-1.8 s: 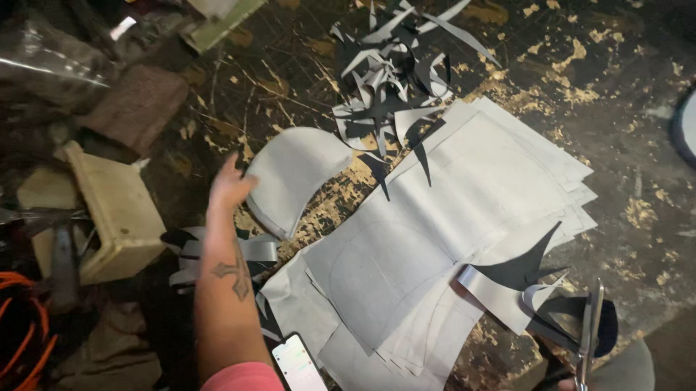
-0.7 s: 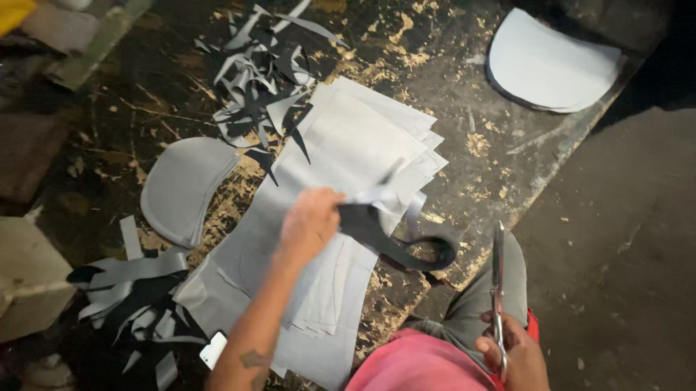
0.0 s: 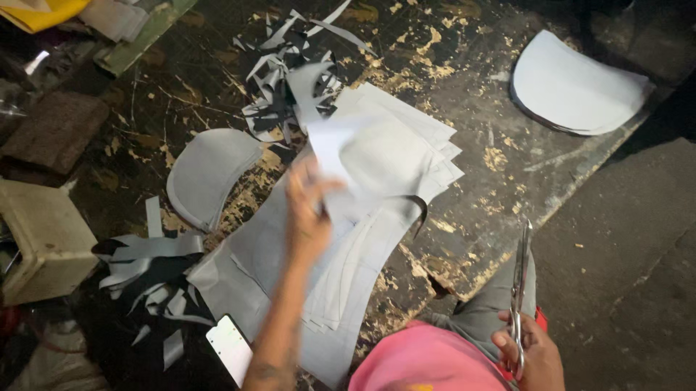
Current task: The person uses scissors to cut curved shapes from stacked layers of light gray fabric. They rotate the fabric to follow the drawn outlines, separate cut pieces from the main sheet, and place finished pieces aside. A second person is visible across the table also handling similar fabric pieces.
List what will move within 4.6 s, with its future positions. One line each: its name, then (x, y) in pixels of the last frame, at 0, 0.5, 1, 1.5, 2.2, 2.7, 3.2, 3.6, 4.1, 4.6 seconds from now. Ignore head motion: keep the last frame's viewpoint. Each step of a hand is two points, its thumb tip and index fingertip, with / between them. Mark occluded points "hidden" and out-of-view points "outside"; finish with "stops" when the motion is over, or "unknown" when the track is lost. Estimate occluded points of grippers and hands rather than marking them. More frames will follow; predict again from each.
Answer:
metal scissors: (519, 295) (477, 298) (447, 300) (445, 296) (447, 298) (452, 292) (453, 290) (455, 289) (456, 289) (460, 286)
long gray and black fabric remnant: (343, 163) (359, 202) (379, 200) (399, 215) (397, 218) (412, 230) (415, 231) (422, 232) (423, 231) (432, 237)
left hand: (340, 199)/(341, 184) (378, 280)/(379, 260) (385, 236)/(362, 174) (403, 256)/(379, 185) (400, 248)/(382, 187) (414, 266)/(395, 193) (415, 253)/(402, 193) (417, 261)/(405, 190) (423, 262)/(405, 189) (430, 272)/(417, 197)
right hand: (496, 334)/(503, 319) (466, 337)/(472, 316) (457, 373)/(445, 322) (440, 379)/(440, 318) (434, 365)/(442, 326) (434, 369)/(441, 313) (432, 355)/(443, 317) (433, 359)/(446, 308) (431, 354)/(446, 315) (435, 348)/(447, 304)

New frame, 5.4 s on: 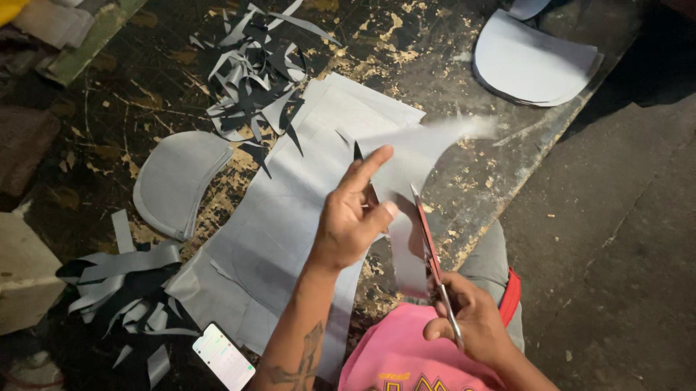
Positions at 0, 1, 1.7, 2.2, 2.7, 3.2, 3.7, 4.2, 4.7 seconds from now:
metal scissors: (435, 266) (434, 262) (433, 260) (438, 259) (435, 256) (438, 255) (472, 237) (439, 250) (427, 256)
long gray and black fabric remnant: (402, 185) (408, 183) (412, 189) (410, 192) (401, 184) (410, 196) (406, 205) (388, 216) (408, 203)
left hand: (391, 211)/(389, 157) (391, 207)/(390, 152) (405, 226)/(392, 150) (410, 228)/(405, 148) (404, 210)/(394, 135) (414, 225)/(406, 144) (412, 242)/(393, 161) (384, 210)/(374, 151) (404, 222)/(392, 154)
right hand: (419, 335)/(427, 287) (415, 334)/(425, 287) (414, 331)/(424, 288) (416, 334)/(425, 283) (414, 330)/(424, 282) (414, 322)/(423, 282) (424, 295)/(440, 248) (413, 303)/(419, 276) (411, 318)/(410, 252)

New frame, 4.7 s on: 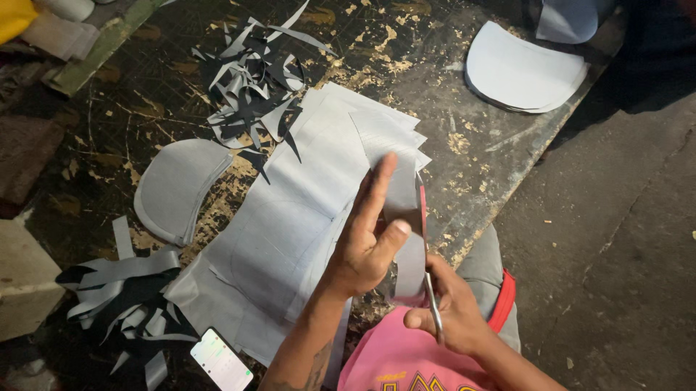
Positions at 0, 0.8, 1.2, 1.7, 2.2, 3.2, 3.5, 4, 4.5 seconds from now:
metal scissors: (425, 258) (425, 250) (420, 255) (427, 254) (430, 247) (453, 251) (471, 257) (470, 270) (437, 276)
long gray and black fabric remnant: (405, 206) (404, 208) (395, 218) (401, 213) (406, 224) outside (142, 252) stops
triangular fabric offcut: hidden hidden hidden hidden hidden (371, 245) (371, 245) (375, 228) (333, 214)
left hand: (401, 225)/(388, 160) (401, 228)/(388, 164) (387, 205)/(383, 164) (393, 230)/(384, 168) (405, 250)/(399, 192) (1, 298)/outside (275, 271)/(262, 253) (378, 241)/(373, 229) (315, 207)/(306, 192)
right hand: (410, 319)/(409, 255) (408, 316)/(411, 268) (402, 320)/(410, 276) (407, 323)/(417, 281) (408, 314)/(414, 276) (443, 298)/(447, 275) (456, 304)/(462, 283) (451, 311)/(460, 294) (425, 316)/(435, 291)

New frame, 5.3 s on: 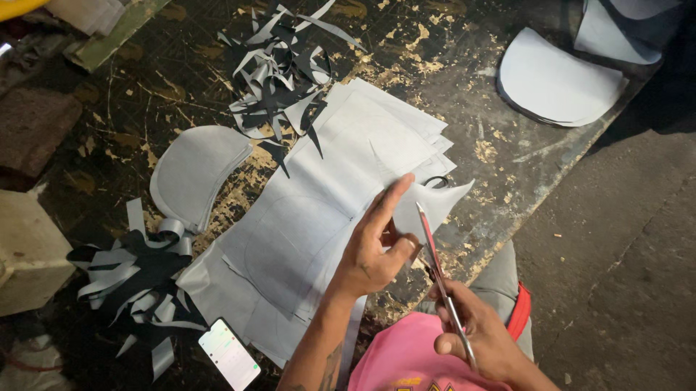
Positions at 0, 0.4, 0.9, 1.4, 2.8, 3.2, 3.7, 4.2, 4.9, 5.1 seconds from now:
metal scissors: (438, 278) (441, 274) (441, 271) (443, 272) (509, 294) (499, 297) (496, 298) (495, 298) (490, 295) (479, 295)
triangular fabric offcut: (419, 209) (418, 208) (417, 211) (421, 233) hidden hidden hidden hidden hidden hidden
bunch of thin fabric trimmings: (435, 182) (435, 182) (435, 182) (435, 182) (433, 208) (408, 221) (302, 87) (304, 80) stops
left hand: (403, 241)/(404, 177) (410, 239)/(404, 175) (413, 239)/(406, 175) (423, 258)/(414, 198) (447, 247)/(443, 205) (412, 226)/(421, 219) (318, 135)/(300, 91) (411, 239)/(423, 230) (304, 196)/(281, 160) (300, 234)/(267, 206)
right hand: (434, 348)/(431, 295) (433, 346)/(431, 299) (427, 338)/(432, 304) (428, 333)/(436, 302) (484, 335)/(494, 319) (474, 331)/(486, 320) (473, 330)/(486, 320) (475, 330)/(488, 321) (470, 326)/(482, 319) (460, 324)/(470, 316)

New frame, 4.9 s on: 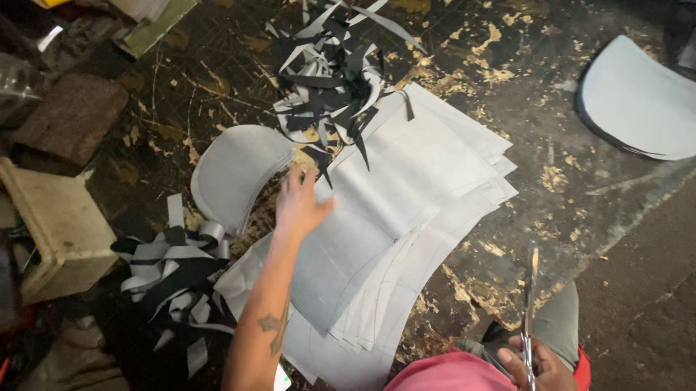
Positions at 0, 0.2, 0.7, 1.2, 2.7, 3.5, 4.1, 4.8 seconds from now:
metal scissors: (527, 320) (517, 320) (530, 313) (532, 319) (545, 313) (549, 305) (550, 293) (562, 307)
gray fabric sheet with drawn outlines: (373, 206) (373, 206) (373, 206) (388, 206) (395, 217) (369, 210) (397, 208) outside
left hand: (337, 201)/(315, 161) (328, 239)/(295, 206) (314, 229)/(291, 200) (404, 240)/(394, 201) (363, 268)/(357, 267) (386, 233)/(368, 227) (437, 216)/(436, 210) (533, 265)/(539, 251)
right hand: (503, 352)/(516, 343) (494, 351)/(505, 341) (507, 351)/(515, 339) (510, 353)/(521, 339) (522, 348)/(530, 337) (530, 344)/(538, 331) (523, 332)/(534, 318) (557, 386)/(537, 313)

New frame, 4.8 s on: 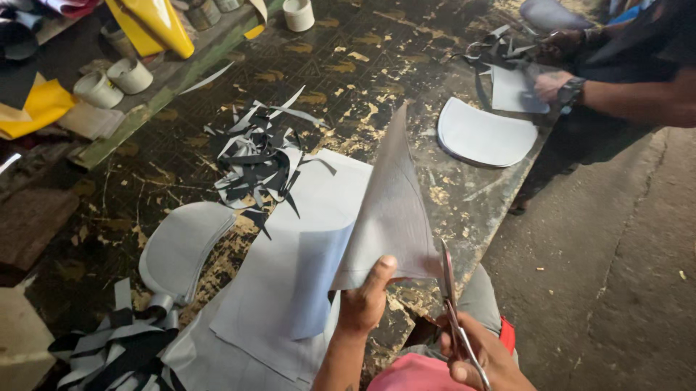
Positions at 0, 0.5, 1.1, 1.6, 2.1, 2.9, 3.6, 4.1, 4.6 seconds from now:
metal scissors: (451, 307) (446, 306) (443, 304) (445, 305) (443, 302) (453, 304) (448, 298) (453, 292) (453, 294)
gray fabric sheet with drawn outlines: (375, 234) (372, 233) (371, 233) (373, 231) (368, 232) (388, 252) (384, 248) (391, 265) (389, 265)
left hand: (386, 260)/(395, 254) (393, 266)/(403, 257) (392, 266)/(398, 252) (392, 266)/(401, 253) (386, 266)/(392, 250) (408, 295)/(410, 294) (389, 290)/(386, 267) (397, 315)/(394, 301) (390, 316)/(387, 300)
right hand: (457, 368)/(445, 324) (441, 373)/(431, 317) (435, 369)/(430, 318) (434, 368)/(433, 322) (425, 365)/(434, 332) (444, 367)/(436, 317) (427, 367)/(437, 327) (447, 370)/(442, 317) (436, 365)/(440, 321)

